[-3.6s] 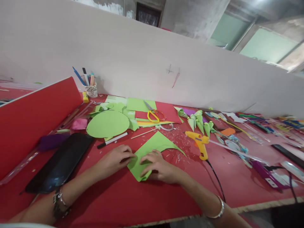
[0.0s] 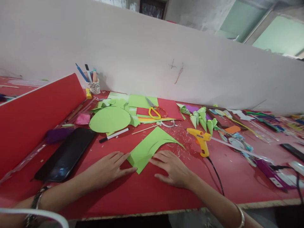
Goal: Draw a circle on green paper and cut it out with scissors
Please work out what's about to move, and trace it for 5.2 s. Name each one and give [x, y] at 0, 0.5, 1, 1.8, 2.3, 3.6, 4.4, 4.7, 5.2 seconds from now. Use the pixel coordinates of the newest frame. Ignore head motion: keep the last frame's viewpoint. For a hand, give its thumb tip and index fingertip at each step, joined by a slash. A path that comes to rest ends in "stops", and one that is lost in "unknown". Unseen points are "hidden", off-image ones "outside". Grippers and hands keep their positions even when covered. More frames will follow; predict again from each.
green paper sheet with curved cutout: [148, 148] [148, 148] [147, 147] [144, 145] [144, 143] [137, 148] [134, 147] [133, 147] [132, 148]
left hand: [118, 168]/[137, 169] [116, 165]/[132, 167] [130, 164]/[135, 152] [134, 165]/[141, 147] [146, 154]/[146, 139] [149, 161]/[154, 145] [149, 160]/[151, 148] [150, 165]/[157, 157] [153, 172]/[157, 160]
right hand: [154, 177]/[148, 162] [170, 154]/[163, 146] [176, 152]/[167, 138] [170, 157]/[163, 142] [167, 166]/[160, 149] [164, 162]/[157, 159] [161, 152]/[163, 157] stops

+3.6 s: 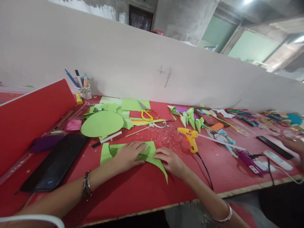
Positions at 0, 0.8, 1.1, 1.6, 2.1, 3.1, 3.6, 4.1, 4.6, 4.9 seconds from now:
green paper sheet with curved cutout: [131, 150] [128, 150] [127, 150] [126, 151] [128, 149] [134, 147] [134, 155] [136, 169] [136, 168] [138, 152]
left hand: [143, 162]/[148, 146] [143, 161]/[145, 150] [145, 166]/[151, 157] [147, 172]/[151, 160] [145, 176]/[150, 161] [129, 158]/[135, 146] [121, 153]/[132, 144] [125, 156]/[137, 154] [128, 150]/[139, 145] [123, 141]/[125, 131]
right hand: [157, 162]/[151, 159] [154, 152]/[157, 157] [154, 153]/[157, 155] [156, 152]/[157, 156] [155, 157]/[150, 154] [156, 151]/[154, 153] [148, 170]/[140, 170] [145, 175]/[138, 165] [144, 150]/[138, 147] [144, 147]/[142, 146]

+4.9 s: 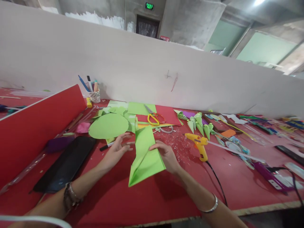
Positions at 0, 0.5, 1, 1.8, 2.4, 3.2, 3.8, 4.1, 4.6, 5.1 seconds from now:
green paper sheet with curved cutout: [145, 158] [134, 155] [141, 147] [139, 148] [138, 151] [138, 152] [137, 151] [139, 153] [139, 151] [138, 147]
left hand: [130, 145]/[132, 135] [131, 143]/[132, 141] [134, 149]/[137, 143] [137, 150]/[137, 146] [139, 160]/[136, 167] [140, 162]/[145, 160] [140, 161]/[138, 169] [140, 162]/[136, 170] [141, 160]/[137, 169] [141, 158]/[138, 165]
right hand: [151, 152]/[149, 152] [148, 156]/[147, 156] [151, 147]/[151, 149] [148, 150]/[146, 148] [145, 152]/[145, 153] [144, 154]/[145, 156] [144, 153]/[145, 155] [147, 151]/[145, 157] [148, 143]/[147, 153] [149, 136]/[150, 144]

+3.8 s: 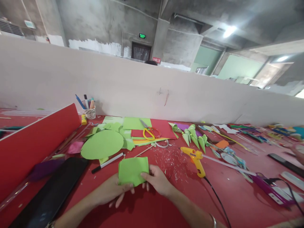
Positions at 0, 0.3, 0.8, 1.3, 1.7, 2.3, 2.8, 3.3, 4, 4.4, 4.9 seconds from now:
green paper sheet with curved cutout: [133, 171] [135, 172] [135, 171] [134, 166] [133, 162] [140, 148] [144, 158] [145, 141] [144, 138] [141, 132] [141, 133]
left hand: [136, 182]/[134, 193] [136, 184]/[132, 194] [137, 182]/[134, 193] [137, 179]/[134, 188] [137, 175]/[135, 185] [137, 151]/[125, 163] [140, 160]/[126, 167] [142, 137]/[138, 149] [144, 140]/[140, 148] [141, 134]/[138, 147] [140, 135]/[137, 145]
right hand: [140, 173]/[142, 175] [144, 170]/[141, 177] [144, 161]/[143, 172] [145, 153]/[147, 162] [147, 149]/[148, 157] [157, 139]/[153, 145] [150, 164]/[145, 164] [143, 138]/[146, 139] [145, 127]/[149, 131] [147, 128]/[145, 140] [143, 130]/[147, 141]

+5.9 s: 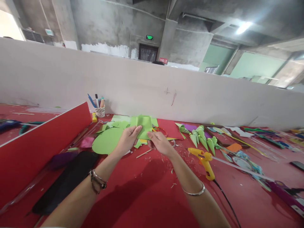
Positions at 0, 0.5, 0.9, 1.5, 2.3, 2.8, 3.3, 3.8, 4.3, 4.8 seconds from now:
green paper sheet with curved cutout: [144, 127] [146, 145] [147, 144] [147, 133] [145, 135] [150, 133] [149, 134] [149, 127] [148, 129] [147, 134]
left hand: [141, 127]/[137, 138] [147, 134]/[139, 146] [149, 134]/[140, 146] [144, 130]/[139, 139] [145, 128]/[142, 133] [148, 135]/[146, 138] [146, 135]/[146, 140] [148, 133]/[145, 135] [145, 134]/[140, 138] [150, 135]/[148, 138]
right hand: [147, 131]/[150, 146] [148, 132]/[153, 143] [150, 128]/[153, 139] [148, 131]/[155, 142] [148, 139]/[147, 144] [149, 134]/[151, 138] [146, 141]/[144, 144] [149, 130]/[149, 136] [154, 125]/[151, 123] [149, 130]/[148, 129]

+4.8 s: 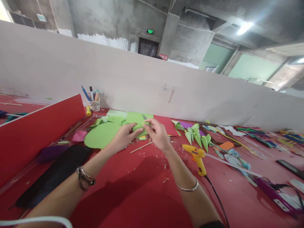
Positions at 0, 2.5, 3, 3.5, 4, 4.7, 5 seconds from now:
green paper sheet with curved cutout: [141, 129] [165, 157] [169, 157] [140, 123] [141, 125] [136, 116] [131, 114]
left hand: [144, 130]/[142, 133] [160, 150]/[158, 165] [169, 151]/[160, 166] [138, 116]/[139, 141] [139, 118]/[136, 142] [140, 118]/[140, 136] [134, 114]/[137, 134]

